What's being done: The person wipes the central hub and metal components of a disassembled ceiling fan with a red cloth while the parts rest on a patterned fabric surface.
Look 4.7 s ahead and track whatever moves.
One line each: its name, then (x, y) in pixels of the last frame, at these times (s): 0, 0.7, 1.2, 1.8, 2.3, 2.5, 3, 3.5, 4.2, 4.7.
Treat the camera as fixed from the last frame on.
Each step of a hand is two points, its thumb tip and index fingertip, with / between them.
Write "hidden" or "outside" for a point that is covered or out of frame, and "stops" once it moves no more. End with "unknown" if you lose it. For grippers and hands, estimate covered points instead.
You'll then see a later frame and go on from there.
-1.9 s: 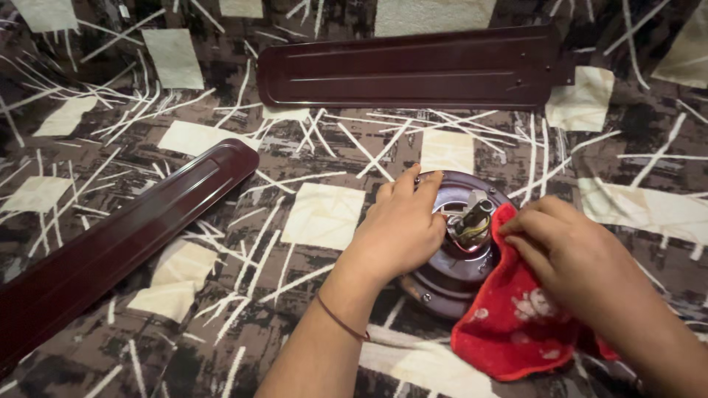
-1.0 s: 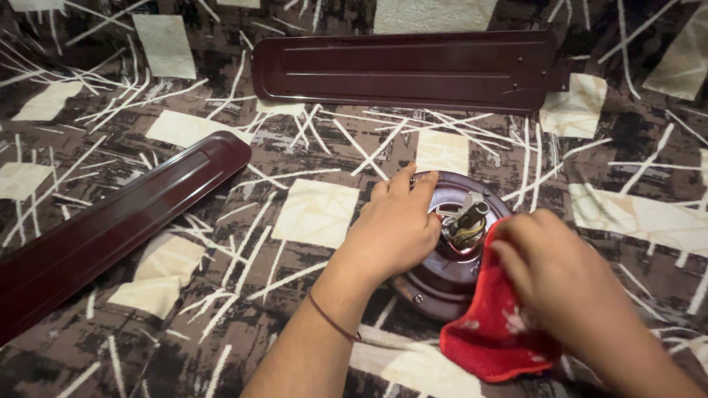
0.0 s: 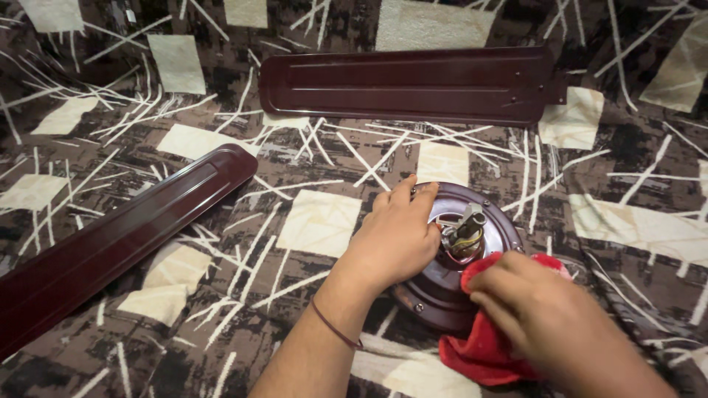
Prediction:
red patterned cloth: (487, 337) (502, 337) (509, 343) (501, 339) (487, 343) (507, 336) (486, 343) (502, 337) (497, 339) (501, 333)
right hand: (473, 302)/(472, 286) (490, 266)/(497, 254) (498, 287)/(498, 275) (499, 268)/(496, 252) (475, 305)/(474, 291) (503, 265)/(505, 252) (476, 299)/(469, 284) (492, 271)/(495, 262) (497, 266)/(492, 247) (509, 278)/(514, 248)

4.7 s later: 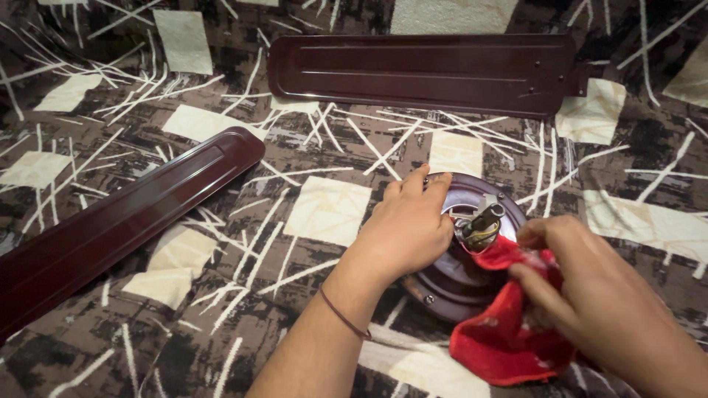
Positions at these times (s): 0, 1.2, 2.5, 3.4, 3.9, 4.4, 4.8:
red patterned cloth: (509, 326) (540, 308) (626, 322) (573, 333) (526, 329) (571, 339) (567, 328)
round maroon fan motor hub: (465, 248) (445, 230) (445, 230) (462, 248) stops
left hand: (445, 218)/(444, 174) (543, 238)/(539, 218) (427, 163)/(428, 141) (448, 193)/(442, 172) stops
right hand: (519, 271)/(524, 241) (550, 254)/(551, 227) (586, 237)/(569, 212) (510, 252)/(511, 227) (496, 299)/(490, 280) (515, 267)/(514, 258) (519, 254)/(523, 250)

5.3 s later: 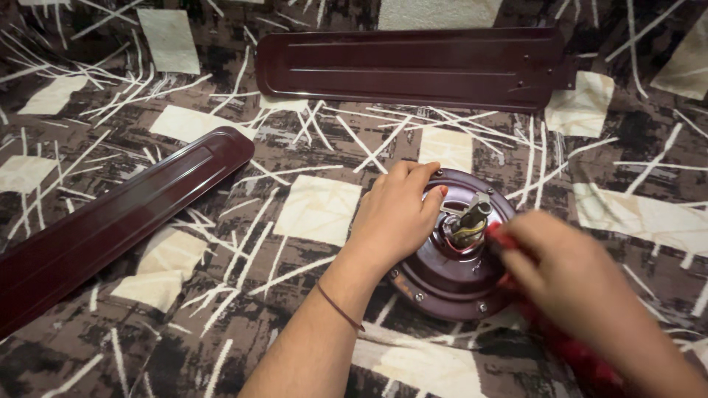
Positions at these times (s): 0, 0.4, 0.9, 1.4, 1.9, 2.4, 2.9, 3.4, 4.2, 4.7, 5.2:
red patterned cloth: (553, 329) (558, 330) (490, 249) (559, 338) (567, 349) (563, 310) (557, 309) (549, 290) (500, 297) (505, 267) (494, 316)
round maroon fan motor hub: (454, 243) (455, 244) (458, 245) (455, 246) (452, 245) (450, 251) (444, 252) (441, 246) (411, 250) (416, 237) (408, 252)
left hand: (441, 188)/(435, 165) (441, 188)/(435, 165) (442, 189)/(437, 166) (442, 190)/(436, 167) (438, 189)/(433, 167) (428, 202)/(413, 178) (399, 177)/(387, 180) (393, 144)/(392, 144) (377, 179)/(366, 185) (373, 164)/(372, 171) (377, 179)/(375, 185)
right hand: (496, 250)/(503, 240) (504, 252)/(496, 243) (495, 275)/(492, 252) (513, 270)/(485, 242) (511, 262)/(490, 236) (535, 239)/(522, 233) (512, 250)/(530, 241) (511, 209)/(496, 198) (460, 224)/(459, 201) (455, 180)/(458, 170) (447, 271)/(434, 263)

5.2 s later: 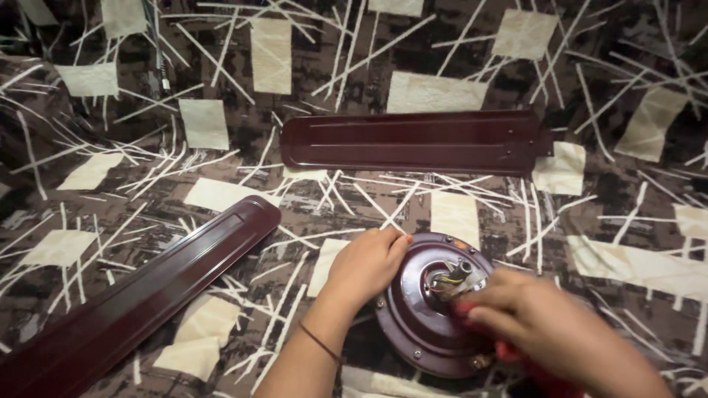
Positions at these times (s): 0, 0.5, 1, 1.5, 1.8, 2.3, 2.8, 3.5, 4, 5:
red patterned cloth: (531, 363) (539, 372) (537, 381) (537, 357) (461, 338) (467, 345) (452, 349) (528, 366) (468, 332) (529, 362)
round maroon fan motor hub: (439, 304) (439, 301) (441, 301) (438, 289) (427, 280) stops
left hand: (407, 238)/(402, 243) (408, 236)/(401, 238) (407, 238)/(400, 243) (391, 231)/(386, 237) (377, 226)/(372, 228) (396, 224)/(387, 217) stops
right hand: (481, 321)/(466, 313) (483, 307)/(486, 302) (476, 318)/(481, 311) (466, 280)/(470, 280) (440, 313)/(437, 302) (447, 325)/(433, 300) (438, 329)/(426, 311) (467, 285)/(460, 271) (462, 314)/(440, 284) (481, 288)/(455, 281)

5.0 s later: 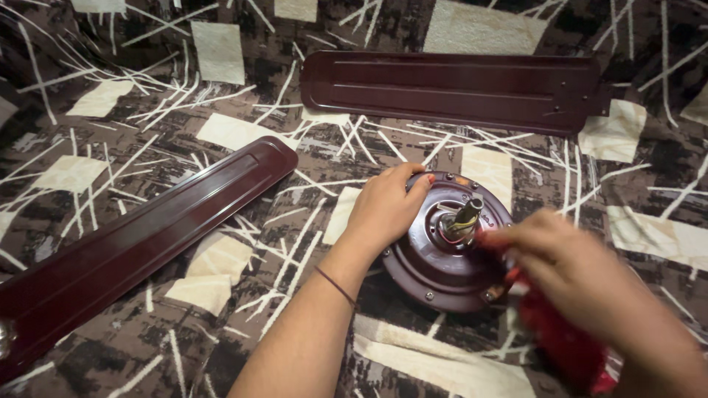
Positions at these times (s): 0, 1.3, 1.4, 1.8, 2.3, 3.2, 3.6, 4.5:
red patterned cloth: (559, 332) (539, 345) (539, 350) (543, 351) (545, 336) (481, 314) (509, 326) (539, 313)
left hand: (428, 177)/(419, 169) (246, 333)/(297, 328) (215, 324)/(263, 318) (349, 313)/(390, 311) (410, 155)/(409, 142) (432, 185)/(425, 170) (433, 187)/(421, 173) (424, 179)/(419, 177)
right hand: (516, 253)/(486, 242) (485, 273)/(481, 260) (484, 277)/(476, 260) (491, 275)/(483, 256) (486, 261)/(483, 256) (457, 283)/(465, 272) (470, 261)/(479, 255) (495, 230)/(492, 217)

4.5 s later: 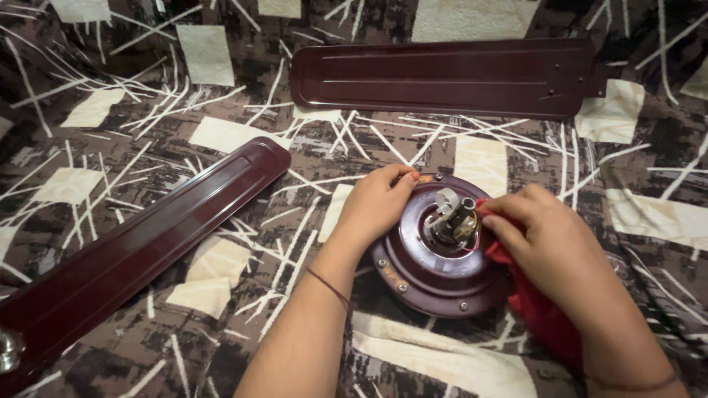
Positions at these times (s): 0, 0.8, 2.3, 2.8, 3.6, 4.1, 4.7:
red patterned cloth: (537, 304) (538, 329) (540, 328) (543, 313) (526, 291) (513, 328) (526, 335)
round maroon fan motor hub: (444, 245) (442, 246) (437, 245) (436, 245) (424, 236) (431, 238) (437, 241)
left hand: (415, 173)/(411, 171) (413, 177)/(407, 174) (414, 174)/(410, 168) (413, 174)/(410, 170) (379, 156)/(374, 163) (382, 159)/(388, 158) (409, 171)/(404, 163)
right hand: (488, 221)/(485, 208) (493, 273)/(483, 257) (468, 264)/(477, 262) (496, 239)/(504, 236) (490, 203)/(496, 192) (498, 269)/(472, 237) (493, 279)/(463, 250)

